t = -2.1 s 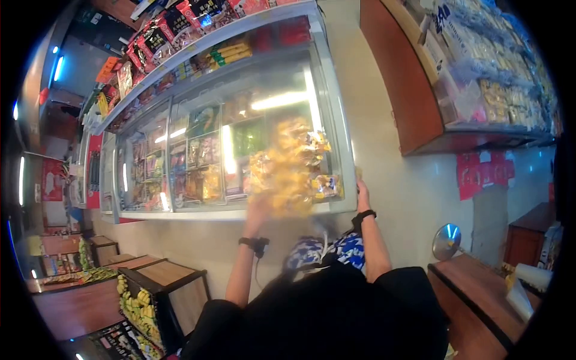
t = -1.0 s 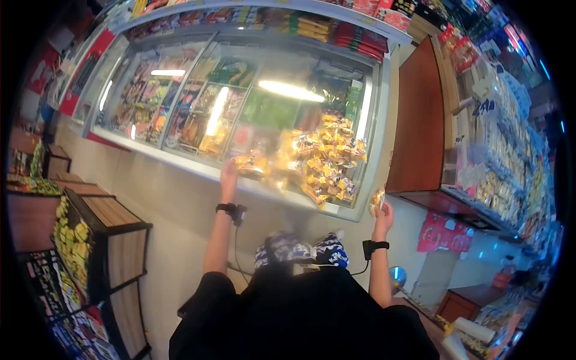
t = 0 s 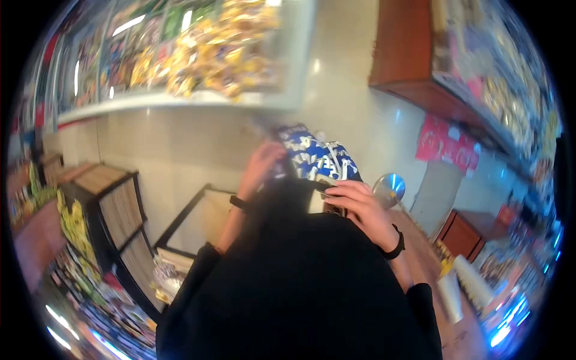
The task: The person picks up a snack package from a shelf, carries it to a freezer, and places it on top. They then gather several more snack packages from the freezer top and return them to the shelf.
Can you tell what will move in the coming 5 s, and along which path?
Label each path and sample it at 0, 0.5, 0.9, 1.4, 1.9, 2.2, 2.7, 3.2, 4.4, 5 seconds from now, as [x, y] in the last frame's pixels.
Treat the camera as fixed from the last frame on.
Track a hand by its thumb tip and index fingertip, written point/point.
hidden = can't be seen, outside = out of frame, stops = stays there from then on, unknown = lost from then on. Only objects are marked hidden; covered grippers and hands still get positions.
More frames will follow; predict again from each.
yellow snack packet: hidden hidden hidden [496, 98] [496, 98] [497, 100] [494, 97] [476, 119] [322, 104] [254, 39]
left hand: [278, 153]/[281, 147] [358, 141]/[359, 138] [443, 119]/[439, 116] [491, 95]/[491, 98] [493, 88]/[490, 87] [498, 91]/[494, 87] [498, 99]/[496, 94] [484, 125]/[478, 108] [318, 125]/[300, 117] [230, 49]/[223, 43]
right hand: [347, 210]/[330, 200] [399, 224]/[402, 206] [475, 189]/[476, 173] [499, 147]/[497, 141] [504, 105]/[504, 98] [497, 106]/[498, 97] [495, 112]/[493, 105] [475, 114]/[471, 108] [342, 85]/[330, 77] [295, 39]/[285, 33]

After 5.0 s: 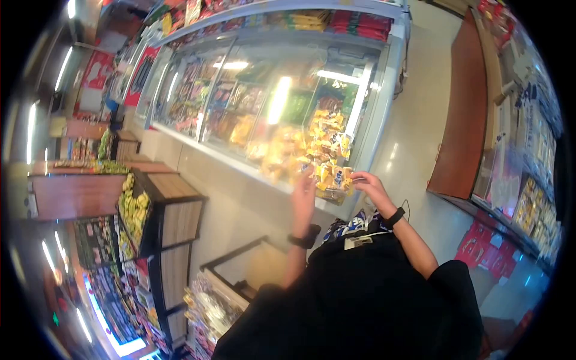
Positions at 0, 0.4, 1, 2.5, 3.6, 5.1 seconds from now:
yellow snack packet: [331, 177] [317, 157] hidden hidden hidden hidden
yellow snack packet: hidden hidden hidden hidden [538, 226] [444, 293]
left hand: [314, 183]/[311, 174] [294, 159]/[295, 150] [299, 181]/[303, 174] [519, 242]/[519, 241] [537, 214]/[536, 211] [439, 306]/[437, 299]
right hand: [357, 185]/[352, 177] [329, 171]/[331, 159] [368, 206]/[368, 197] [508, 277]/[507, 272] [544, 225]/[543, 219] [450, 278]/[447, 277]

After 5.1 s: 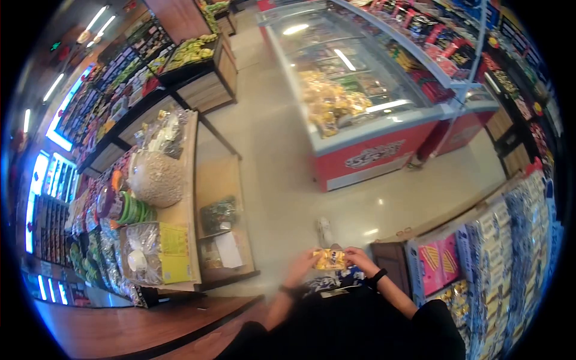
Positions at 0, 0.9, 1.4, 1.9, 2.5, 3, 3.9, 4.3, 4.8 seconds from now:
yellow snack packet: [330, 259] [279, 163] [267, 96] [276, 80] [308, 75] [312, 71] hidden hidden hidden
left hand: [321, 254]/[323, 252] [263, 154]/[267, 159] [258, 94]/[261, 97] [270, 78]/[271, 79] [299, 76]/[304, 77] [305, 74]/[312, 74] [298, 69]/[298, 71] [285, 109]/[285, 112] [280, 188]/[284, 193]
right hand: [344, 257]/[342, 255] [294, 158]/[294, 159] [272, 92]/[276, 93] [281, 83]/[286, 82] [304, 77]/[311, 78] [303, 70]/[307, 71] [274, 91]/[279, 94] [258, 92]/[264, 97] [261, 181]/[266, 183]

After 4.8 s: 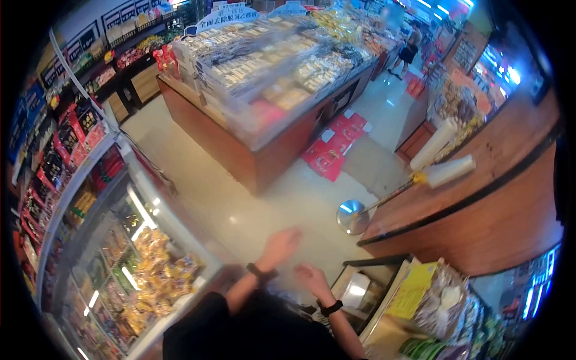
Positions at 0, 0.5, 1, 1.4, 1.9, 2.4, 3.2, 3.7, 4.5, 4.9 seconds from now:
yellow snack packet: hidden hidden hidden hidden [286, 89] [285, 84] [281, 118] [279, 184] [181, 254] [142, 246]
left hand: [299, 239]/[299, 234] [355, 218]/[359, 215] [369, 158]/[368, 165] [333, 140]/[331, 143] [281, 110]/[282, 111] [278, 76]/[278, 77] [280, 120]/[278, 121] [282, 187]/[278, 189] [187, 263]/[184, 263] [146, 259]/[144, 258]
right hand: [300, 274]/[297, 269] [371, 162]/[369, 158] [356, 129]/[355, 128] [325, 117]/[324, 117] [305, 101]/[303, 100] [290, 92]/[284, 86] [286, 117]/[283, 120] [279, 173]/[274, 179] [190, 240]/[186, 242] [159, 240]/[155, 237]

